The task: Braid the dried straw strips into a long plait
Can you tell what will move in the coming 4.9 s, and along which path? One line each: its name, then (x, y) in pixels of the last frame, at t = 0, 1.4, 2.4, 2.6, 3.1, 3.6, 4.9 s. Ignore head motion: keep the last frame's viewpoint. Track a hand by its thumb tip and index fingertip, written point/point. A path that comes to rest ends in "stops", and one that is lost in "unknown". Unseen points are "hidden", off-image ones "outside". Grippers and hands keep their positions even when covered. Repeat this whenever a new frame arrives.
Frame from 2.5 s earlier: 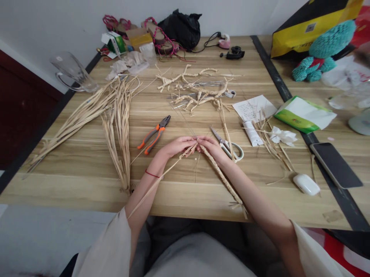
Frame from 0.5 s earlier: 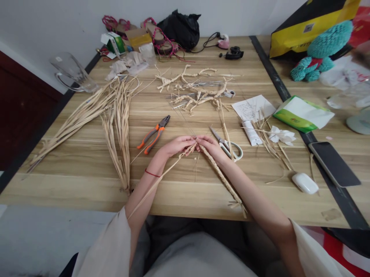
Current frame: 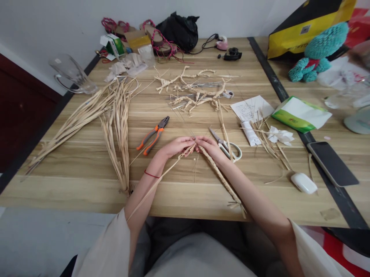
left hand: (197, 144)/(197, 149) (196, 143)/(197, 149) (195, 152)/(191, 155) (196, 152)/(191, 156) (195, 154)/(190, 158) (195, 153)/(189, 158) (195, 148)/(192, 154)

